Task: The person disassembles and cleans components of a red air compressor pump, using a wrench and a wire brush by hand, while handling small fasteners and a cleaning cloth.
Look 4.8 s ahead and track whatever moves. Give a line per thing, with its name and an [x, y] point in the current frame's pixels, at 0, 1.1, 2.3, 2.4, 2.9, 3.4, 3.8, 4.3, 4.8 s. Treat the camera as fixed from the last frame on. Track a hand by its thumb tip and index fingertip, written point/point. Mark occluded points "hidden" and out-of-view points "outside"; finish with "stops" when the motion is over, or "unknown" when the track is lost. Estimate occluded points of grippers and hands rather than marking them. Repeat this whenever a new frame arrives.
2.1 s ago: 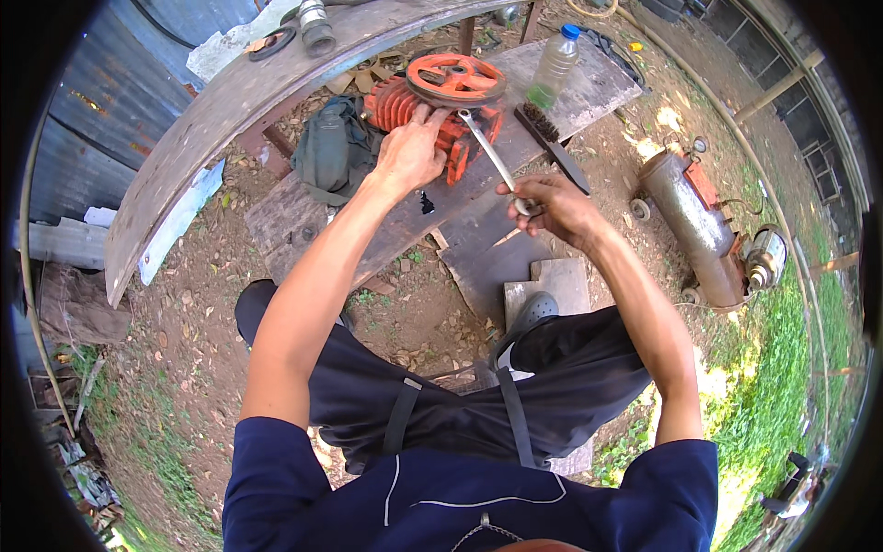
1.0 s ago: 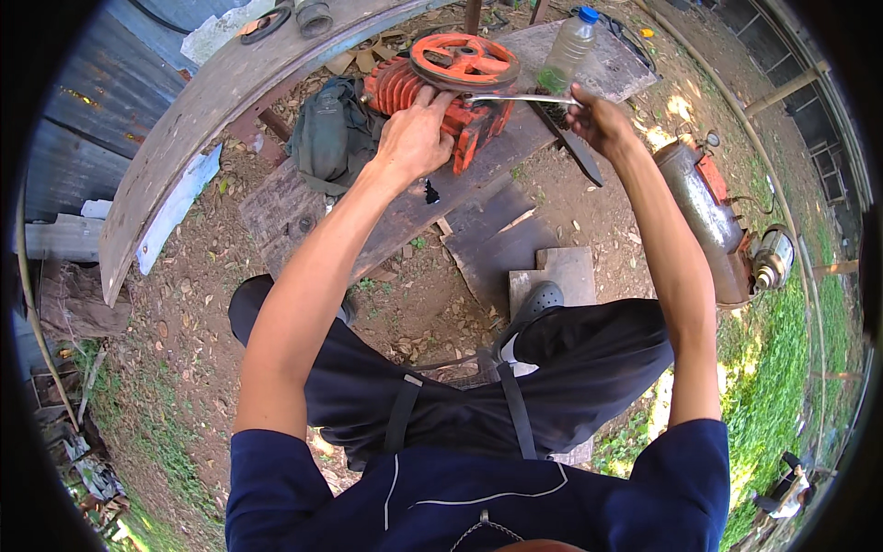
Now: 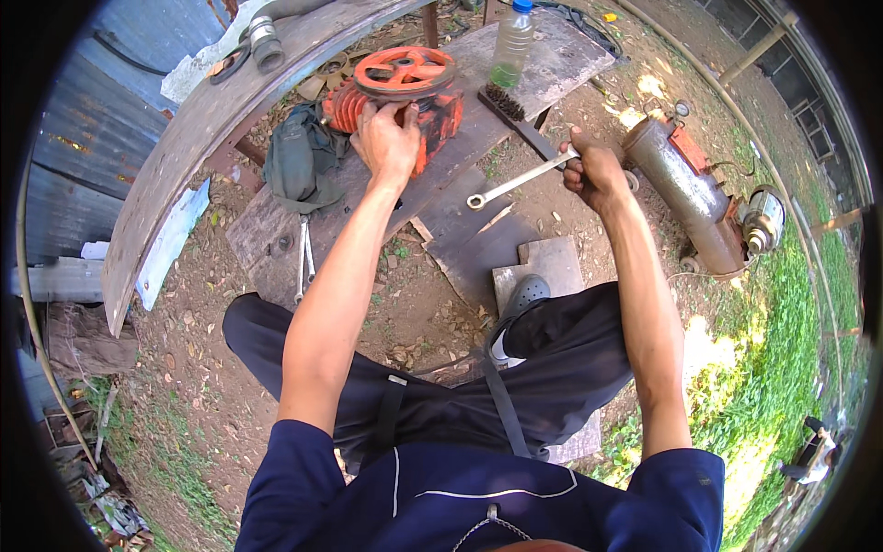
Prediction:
large silver combination wrench: [524, 178] [481, 147] stops
right hand: [574, 127]/[563, 148] [541, 116]/[523, 134] stops

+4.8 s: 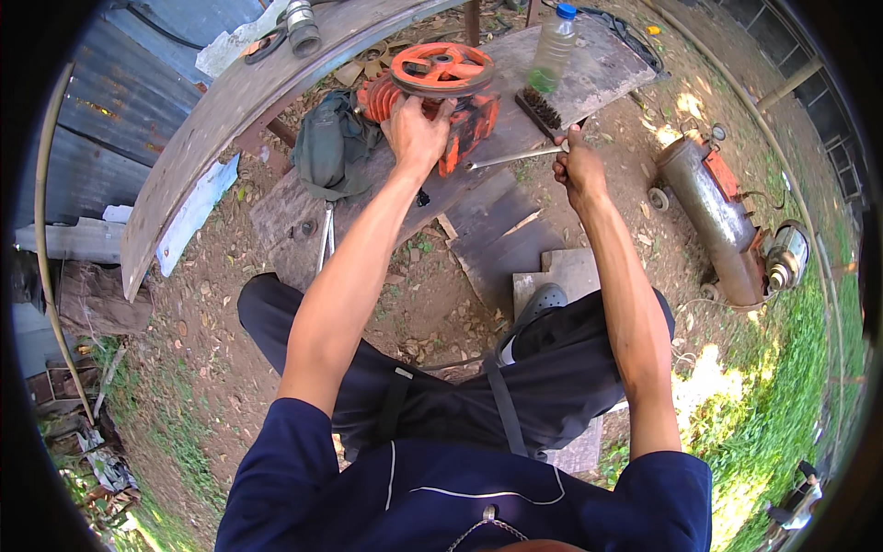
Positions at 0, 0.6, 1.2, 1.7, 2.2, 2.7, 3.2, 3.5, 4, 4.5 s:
red air compressor pump with pulley: [435, 101] [435, 101] [435, 101] [435, 101] [435, 101] [435, 101] [443, 106] [450, 105] [440, 119] [425, 130]
large silver combination wrench: [517, 157] [521, 155] [523, 153] [507, 165] [494, 170] [520, 164] [571, 166] [578, 172] [574, 167] [564, 165]
small metal bolt: hidden hidden [414, 100] [283, 196] [291, 226] hidden hidden hidden hidden hidden
left hand: [452, 102]/[433, 104] [455, 104]/[434, 99] [422, 101]/[414, 97] [286, 202]/[285, 195] [286, 226]/[284, 222] [323, 145]/[310, 140] [414, 63]/[425, 58] [418, 56]/[432, 54] [422, 58]/[422, 65] [451, 78]/[446, 73]
right hand: [575, 125]/[557, 144] [578, 125]/[560, 143] [578, 123]/[559, 141] [555, 122]/[543, 144] [543, 123]/[531, 147] [576, 122]/[568, 144] [608, 135]/[596, 155] [619, 144]/[607, 163] [614, 145]/[600, 161] [604, 168]/[587, 176]

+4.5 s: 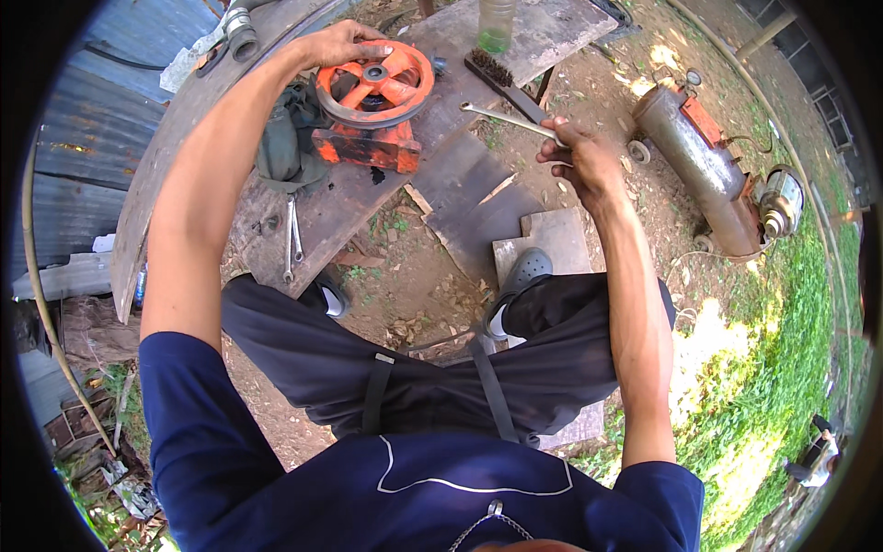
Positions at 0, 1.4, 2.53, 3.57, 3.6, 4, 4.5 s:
red air compressor pump with pulley: [373, 110] [409, 108] [331, 110] [336, 107] [334, 110] [358, 113] [369, 115]
large silver combination wrench: [513, 121] [470, 45] [318, 29] [376, 83] [375, 88] [370, 112] [494, 49]
dark green cloth: [290, 138] [259, 138] [286, 154] stops
left hand: [386, 54]/[384, 51] [341, 137]/[338, 119] [276, 81]/[287, 80] [286, 73]/[297, 75] [287, 73]/[298, 74] [312, 62]/[328, 59] [302, 75]/[312, 81]
right hand: [556, 118]/[540, 129] [444, 65]/[451, 71] [289, 54]/[304, 62] [354, 130]/[378, 141] [352, 135]/[377, 147] [343, 160]/[365, 168] [452, 76]/[479, 96]

